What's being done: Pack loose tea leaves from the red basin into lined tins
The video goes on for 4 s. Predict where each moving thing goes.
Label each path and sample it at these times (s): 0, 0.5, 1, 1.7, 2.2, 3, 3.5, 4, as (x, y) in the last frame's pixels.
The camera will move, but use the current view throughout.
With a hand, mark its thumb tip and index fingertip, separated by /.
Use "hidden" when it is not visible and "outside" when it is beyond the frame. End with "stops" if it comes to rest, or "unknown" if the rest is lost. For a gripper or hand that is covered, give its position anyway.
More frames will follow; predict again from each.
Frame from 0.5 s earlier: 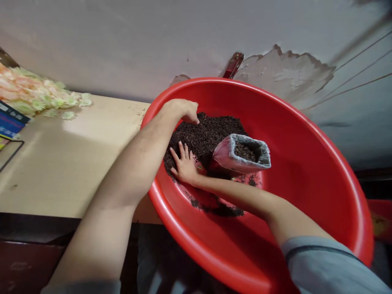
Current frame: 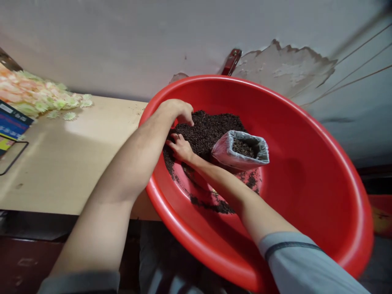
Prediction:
left hand: (192, 126)/(192, 116) (190, 116)/(191, 111) (192, 111)/(193, 105) (189, 113)/(190, 107) (187, 117)/(188, 111) (186, 124)/(191, 116) (187, 118)/(190, 109) (186, 121)/(190, 109)
right hand: (173, 150)/(165, 141) (172, 139)/(171, 132) (251, 122)/(259, 117) (264, 125)/(279, 124) (245, 143)/(255, 139) (246, 153)/(234, 149) (169, 167)/(170, 146) (171, 151)/(169, 137)

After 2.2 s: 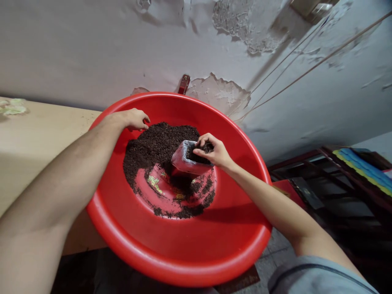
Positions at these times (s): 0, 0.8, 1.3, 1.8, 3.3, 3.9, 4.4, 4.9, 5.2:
left hand: (147, 129)/(149, 123) (147, 136)/(153, 128) (147, 130)/(151, 122) (147, 133)/(151, 122) (155, 133)/(159, 127) (176, 158)/(188, 127) (190, 166)/(196, 140) (196, 157)/(197, 148) (194, 156)/(197, 148)
right hand: (193, 151)/(201, 148) (193, 160)/(182, 157) (132, 181)/(132, 158) (133, 163)/(131, 149) (185, 156)/(184, 148) (187, 162)/(183, 140) (204, 138)/(202, 140) (203, 154)/(206, 146) (201, 153)/(203, 155)

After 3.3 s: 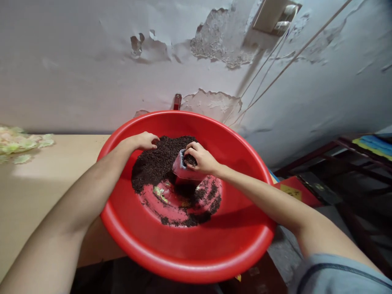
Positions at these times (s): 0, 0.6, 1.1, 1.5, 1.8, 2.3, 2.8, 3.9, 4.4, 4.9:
red tea tin: (186, 171) (186, 171) (186, 171) (186, 171) (186, 171) (186, 171) (186, 171) (178, 167) (166, 164) (181, 192)
clear plastic liner bag: (185, 163) (185, 163) (185, 163) (185, 163) (185, 163) (196, 160) (198, 149) (179, 135) (167, 134) (185, 187)
left hand: (156, 147)/(159, 141) (176, 167)/(184, 139) (189, 173)/(193, 149) (194, 164)/(195, 156) (193, 163)/(195, 156) (186, 147)/(185, 154) (167, 128)/(169, 115) (181, 152)/(180, 137) (165, 158)/(166, 146) (170, 173)/(191, 173)
right hand: (185, 164)/(183, 157) (186, 169)/(181, 150) (198, 146)/(198, 149) (200, 160)/(204, 153) (198, 160)/(201, 162) unknown

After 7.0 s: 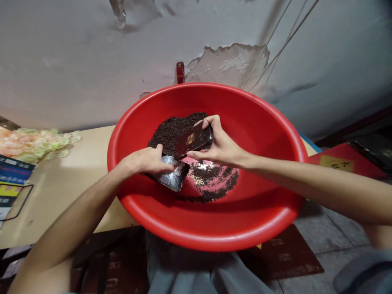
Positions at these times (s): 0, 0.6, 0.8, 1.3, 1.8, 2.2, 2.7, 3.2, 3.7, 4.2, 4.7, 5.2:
red tea tin: (171, 173) (172, 176) (172, 176) (167, 177) (158, 175) (163, 175) (157, 171) (156, 170) (172, 180) (179, 179) (219, 74) outside
clear plastic liner bag: (173, 171) (163, 162) (162, 161) hidden hidden hidden hidden hidden hidden hidden hidden hidden
black and gold tin lid: (195, 140) (185, 162) (185, 161) (169, 169) (163, 165) (166, 167) (164, 166) (162, 165) (172, 169) (179, 171) (271, 65) outside
left hand: (175, 168)/(162, 154) (166, 167)/(161, 155) (165, 166)/(161, 154) (158, 167)/(161, 153) (154, 162)/(154, 162) (157, 159)/(162, 145) (161, 162)/(160, 145) (163, 164)/(156, 146) (166, 183)/(173, 154) (172, 184)/(172, 155) unknown
right hand: (187, 157)/(201, 130) (188, 179)/(200, 160) (187, 177)/(196, 159) (171, 192)/(171, 159) (160, 185)/(163, 154) (162, 189)/(165, 155) (161, 188)/(163, 153) (163, 183)/(162, 155) (183, 186)/(178, 155) (179, 187)/(174, 153) (260, 125)/(304, 11) outside

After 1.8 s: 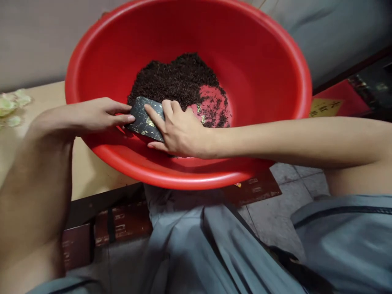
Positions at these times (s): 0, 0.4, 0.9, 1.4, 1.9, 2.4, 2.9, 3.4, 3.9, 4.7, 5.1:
red tea tin: (144, 133) (150, 133) (142, 130) (140, 129) (160, 136) (169, 136) hidden outside (313, 108) (318, 107) (311, 110)
black and gold tin lid: (147, 119) (150, 119) (149, 119) (148, 119) (158, 121) (166, 125) hidden outside (345, 92) (344, 94) (336, 100)
crumpled white paper scrap: hidden hidden hidden hidden hidden hidden hidden (265, 122) (265, 122) (265, 122) (229, 116)
left hand: (135, 115)/(135, 118) (138, 111)/(141, 95) (144, 116)/(139, 96) (146, 117)/(135, 98) (153, 138)/(157, 104) (161, 140)/(157, 108) unknown
right hand: (147, 141)/(145, 103) (150, 145)/(148, 105) (148, 144)/(144, 103) (150, 138)/(143, 104) (174, 138)/(164, 105) (170, 142)/(159, 103) unknown

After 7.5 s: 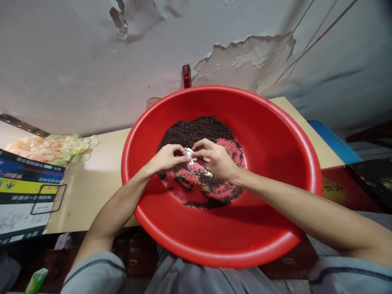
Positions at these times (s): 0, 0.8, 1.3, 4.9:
left hand: (193, 159)/(186, 160) (182, 160)/(183, 154) (188, 155)/(187, 148) unknown

